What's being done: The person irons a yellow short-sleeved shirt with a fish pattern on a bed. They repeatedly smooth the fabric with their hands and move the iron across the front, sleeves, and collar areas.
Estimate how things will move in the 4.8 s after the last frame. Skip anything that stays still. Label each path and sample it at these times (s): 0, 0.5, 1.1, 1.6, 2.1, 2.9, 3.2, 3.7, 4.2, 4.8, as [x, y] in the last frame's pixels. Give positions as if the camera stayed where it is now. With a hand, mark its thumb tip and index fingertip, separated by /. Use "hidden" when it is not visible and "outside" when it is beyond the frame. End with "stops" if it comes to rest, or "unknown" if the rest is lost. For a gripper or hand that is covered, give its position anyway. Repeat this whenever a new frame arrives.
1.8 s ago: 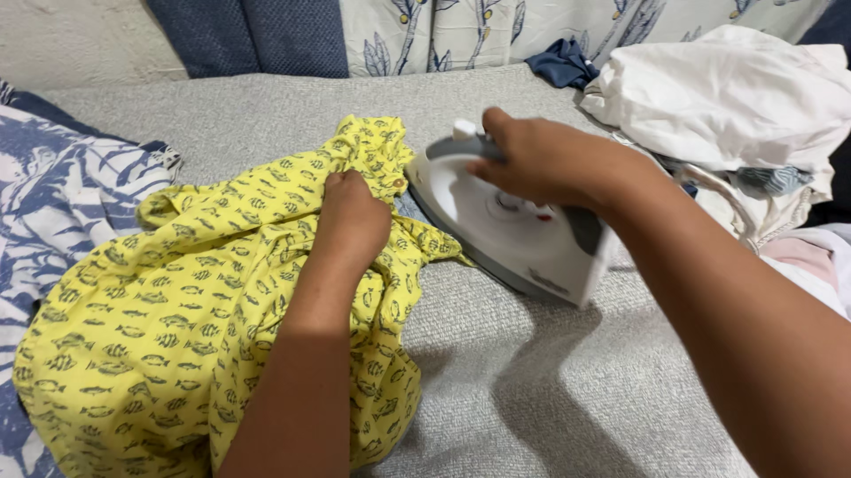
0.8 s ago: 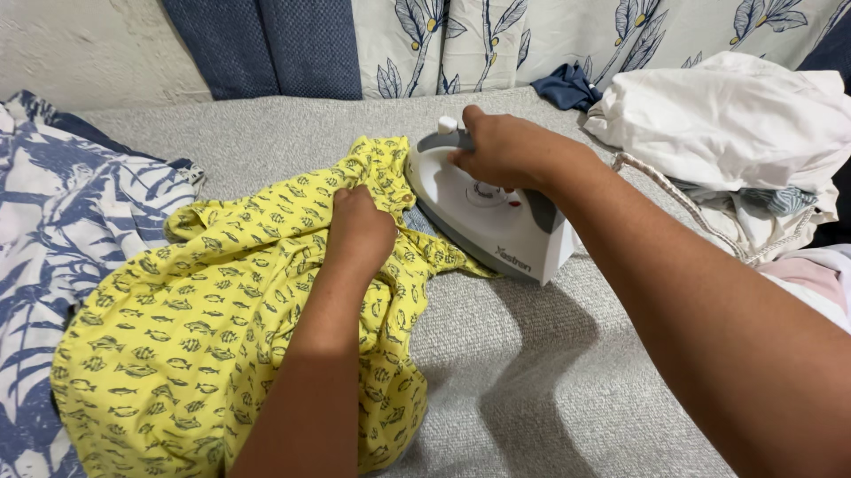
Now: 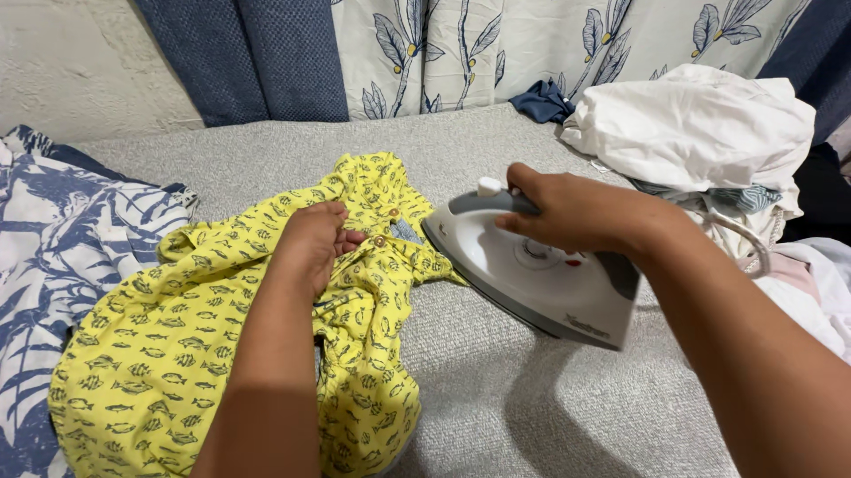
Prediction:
white and grey clothes iron: [539, 263] [476, 217] [494, 199] [605, 179] [602, 185] [610, 171] stops
yellow fish-print shirt: [246, 332] [242, 336] [239, 339] [243, 324] [243, 324] [314, 285] [342, 276] [334, 288] [334, 275] [332, 284]
left hand: [339, 223]/[343, 206] [331, 222]/[341, 209] [333, 226]/[340, 209] [395, 214]/[367, 182] [458, 259]/[438, 227] [305, 61]/[338, 56] [292, 95]/[304, 95] [296, 182]/[285, 195] [214, 125]/[214, 138] [241, 217]/[184, 185]
right hand: [491, 222]/[515, 206] [438, 176]/[456, 155] [461, 153]/[477, 125] [573, 134]/[601, 118] [552, 130]/[554, 104] [371, 238]/[371, 251] [480, 136]/[475, 152] [481, 170]/[498, 154] [524, 137]/[531, 147] [479, 214]/[525, 240]

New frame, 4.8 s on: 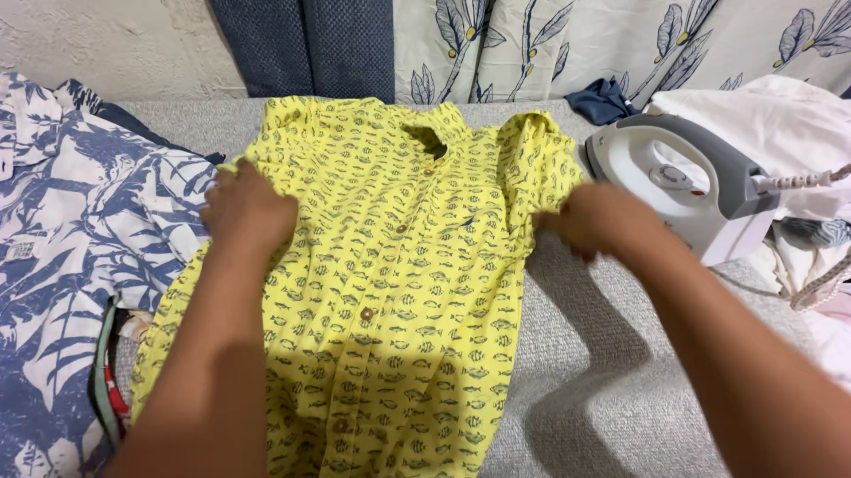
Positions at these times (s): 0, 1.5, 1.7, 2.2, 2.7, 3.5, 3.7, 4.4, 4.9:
white and grey clothes iron: [681, 189] [681, 189] [681, 189] [681, 189] [681, 189] [681, 189] [681, 189] [676, 184] [724, 139]
yellow fish-print shirt: [379, 279] [435, 296] [433, 296] [438, 287] stops
left hand: [294, 202]/[241, 165] [275, 239]/[267, 214] [256, 245]/[258, 220] [463, 199]/[440, 200] [423, 179]/[424, 159] [464, 271]/[460, 223] [456, 265]/[457, 216] [485, 243]/[457, 208] [454, 232]/[446, 193]
right hand: [533, 223]/[580, 254] [507, 250]/[515, 231] [488, 246]/[498, 214] [479, 245]/[489, 205] [494, 204]/[512, 169] [529, 280]/[565, 235] [535, 282]/[575, 240] [664, 152]/[699, 139] [713, 100]/[742, 102]

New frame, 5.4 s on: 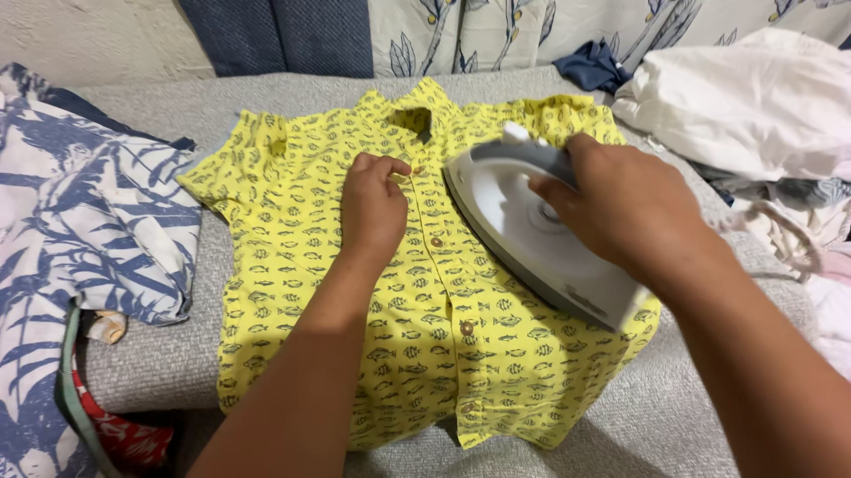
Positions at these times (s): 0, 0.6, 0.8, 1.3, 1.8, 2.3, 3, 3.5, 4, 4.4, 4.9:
white and grey clothes iron: [552, 228] [517, 209] [532, 254] [502, 175] [552, 195] [529, 171] [576, 210] [565, 247] [532, 208] [547, 266] [531, 196]
left hand: [389, 183]/[406, 173] [416, 192]/[414, 176] [418, 192]/[414, 177] [407, 185]/[415, 182] [424, 191]/[420, 175] [417, 199]/[421, 191] [436, 199]/[431, 174] [451, 223]/[430, 179] [427, 247]/[437, 231] [428, 251]/[439, 242] [430, 250]/[434, 244]
right hand: [530, 178]/[569, 184] [493, 161]/[535, 162] [510, 199]/[556, 199] [476, 128]/[517, 117] [529, 154]/[572, 147] [509, 133]/[554, 135] [558, 167]/[610, 163] [547, 200]/[590, 200] [508, 162]/[551, 147] [528, 220]/[574, 206] [511, 149]/[551, 134]

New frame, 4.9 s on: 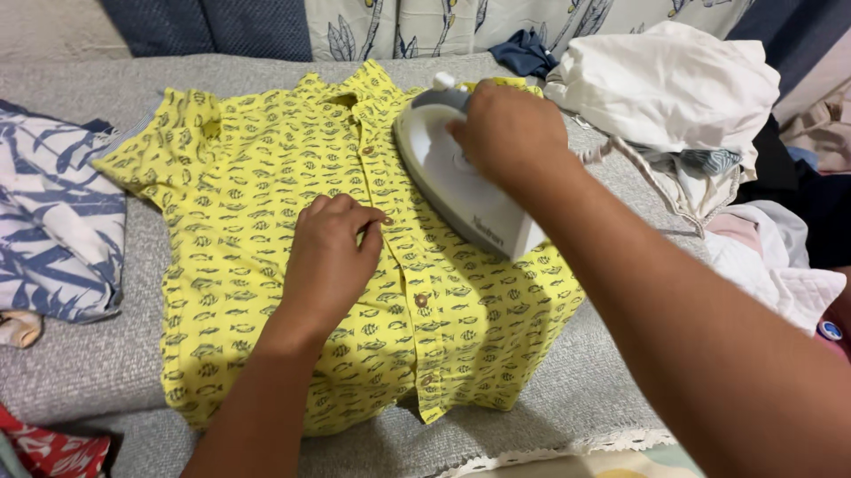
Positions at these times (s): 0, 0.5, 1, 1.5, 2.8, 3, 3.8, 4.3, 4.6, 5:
white and grey clothes iron: [469, 173] [548, 229] [500, 171] [518, 227] [486, 225] [473, 182] [463, 189] [441, 148] [451, 159] [451, 159]
left hand: [376, 225]/[380, 220] [385, 225]/[366, 195] [376, 199]/[359, 183] [389, 229]/[381, 211] [365, 222]/[365, 213] [366, 223]/[367, 214] [362, 226]/[374, 215] [360, 224]/[371, 216] [315, 231]/[318, 215] [202, 259]/[162, 258]
right hand: [449, 127]/[485, 114] [530, 183]/[577, 188] [478, 130]/[518, 136] [496, 188]/[538, 195] [468, 182]/[512, 178] [449, 140]/[489, 130] [436, 153]/[473, 131] [419, 111]/[452, 90] [464, 83]/[477, 51] [556, 234]/[579, 239]

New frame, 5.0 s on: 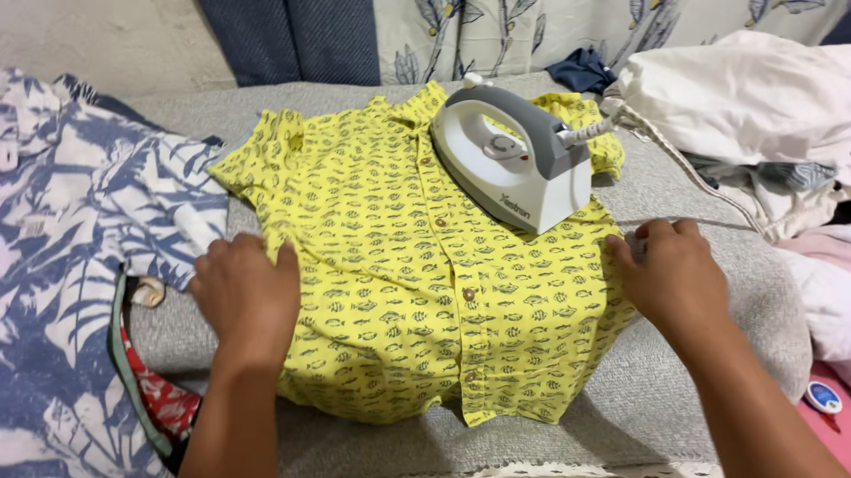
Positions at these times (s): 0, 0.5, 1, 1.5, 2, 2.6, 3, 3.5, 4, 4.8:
white and grey clothes iron: [512, 157] [512, 157] [512, 157] [524, 166] [492, 134] [532, 158] [542, 172] [597, 208] [568, 199] [559, 152]
yellow fish-print shirt: [429, 252] [428, 254] [442, 251] [442, 251] [442, 251] [442, 251] [442, 251] [442, 251] [424, 251] [442, 239]
left hand: [287, 249]/[256, 247] [255, 257]/[232, 236] [348, 215]/[359, 188] [405, 185]/[419, 162] [418, 173]/[423, 161] [425, 175]/[427, 156] [422, 172]/[426, 156] [434, 160]/[429, 143] [488, 114]/[488, 103] [495, 93]/[504, 88]
right hand: [612, 240]/[638, 246] [627, 234]/[647, 235] [642, 131]/[651, 161] [500, 116]/[529, 116] [477, 94]/[500, 85] [518, 105]/[547, 99] [532, 122]/[561, 125] [601, 154]/[645, 168] [564, 153]/[600, 163] [555, 112]/[590, 117]

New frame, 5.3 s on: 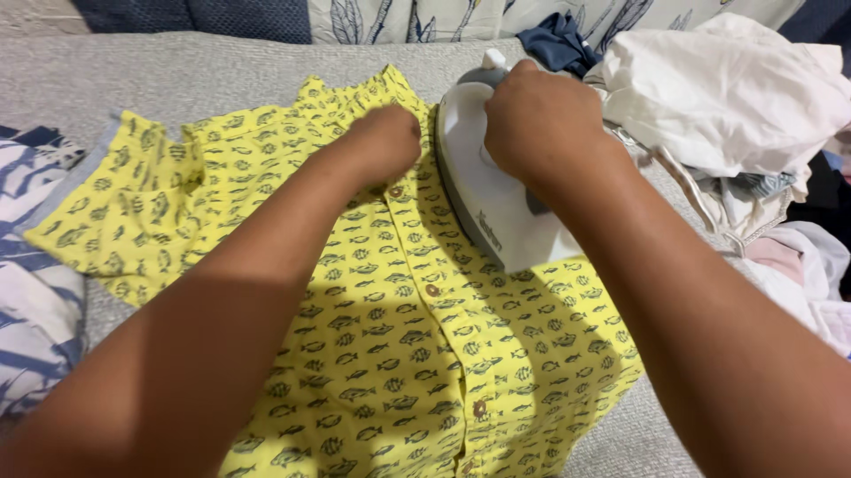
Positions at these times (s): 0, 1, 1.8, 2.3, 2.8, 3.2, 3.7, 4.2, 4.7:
white and grey clothes iron: [503, 173] [584, 276] [555, 264] [558, 258] [527, 238] [528, 242] [524, 247] [539, 261] [526, 223]
yellow fish-print shirt: [399, 285] [399, 285] [387, 299] [389, 295] stops
left hand: [405, 145]/[413, 145] [384, 161]/[340, 149] [363, 150]/[356, 148] [359, 142]/[355, 137] [360, 137]/[355, 130] [359, 135]/[357, 136] [363, 135]/[359, 135] [362, 135]/[357, 132] [352, 134]/[349, 134]
right hand: [504, 118]/[513, 108] [564, 234]/[602, 226] [547, 241]/[550, 196] [567, 247]/[563, 205] [527, 216]/[522, 171] [527, 219]/[523, 172] [530, 223]/[509, 161] [540, 231]/[547, 189] [531, 195]/[546, 163]

